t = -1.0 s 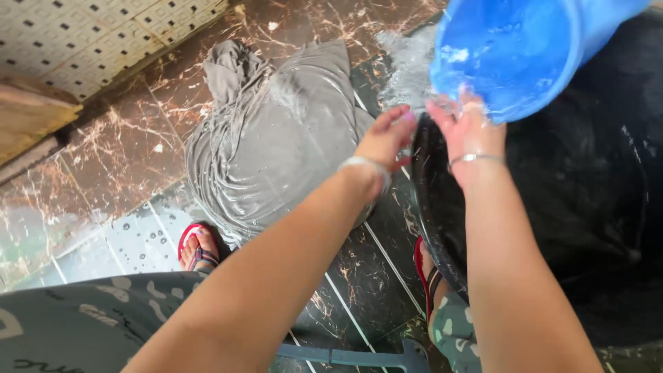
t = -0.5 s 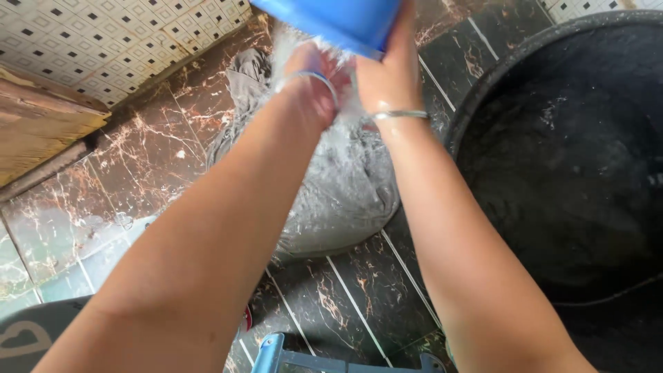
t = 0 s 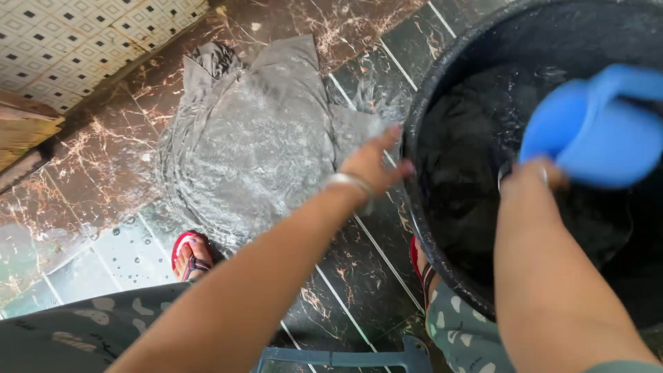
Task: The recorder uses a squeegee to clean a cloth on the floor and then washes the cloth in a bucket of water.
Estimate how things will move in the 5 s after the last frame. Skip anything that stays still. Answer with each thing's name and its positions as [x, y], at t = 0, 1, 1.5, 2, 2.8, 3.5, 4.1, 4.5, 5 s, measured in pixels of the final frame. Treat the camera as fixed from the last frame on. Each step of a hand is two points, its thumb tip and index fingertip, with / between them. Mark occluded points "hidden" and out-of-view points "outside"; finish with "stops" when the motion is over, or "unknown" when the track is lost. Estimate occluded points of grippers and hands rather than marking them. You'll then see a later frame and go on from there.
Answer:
blue plastic mug: [596, 133] [191, 54] [412, 50] hidden hidden hidden hidden hidden hidden
grey cloth: [259, 143] [259, 143] [243, 152] [207, 138] hidden hidden hidden hidden hidden
left hand: [407, 163]/[391, 122] [314, 86]/[322, 83] [185, 195]/[172, 206] [254, 185]/[253, 190] unknown
right hand: [539, 148]/[545, 142] [365, 19]/outside [488, 65]/[489, 59] [282, 188]/[275, 152] [224, 166]/[244, 143] outside/[49, 168] unknown

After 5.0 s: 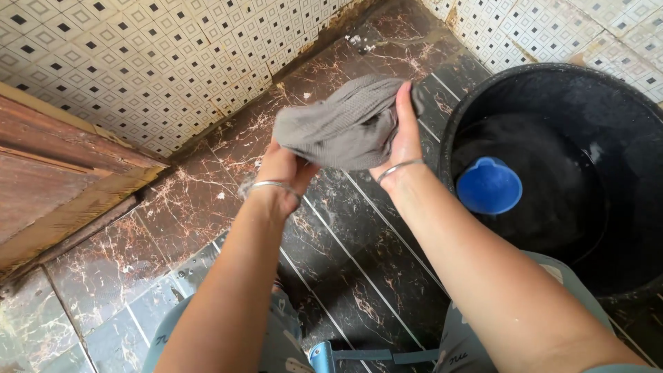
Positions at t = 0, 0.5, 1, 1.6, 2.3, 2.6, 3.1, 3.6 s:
grey cloth: [342, 124] [325, 146] [367, 131] [362, 166] [373, 239] [369, 249] [389, 179] [314, 227]
left hand: [308, 134]/[307, 120] [278, 121]/[340, 127] [316, 102]/[356, 112] [379, 167]/[374, 154] [424, 295]/[427, 291] [413, 304]/[422, 295] [407, 235]/[413, 226] [334, 180]/[330, 172]
right hand: [409, 84]/[363, 87] [319, 162]/[332, 104] [391, 83]/[382, 86] [368, 131]/[351, 139] [360, 238]/[365, 243] [358, 255]/[368, 254] [375, 160]/[371, 158] [459, 194]/[455, 150]

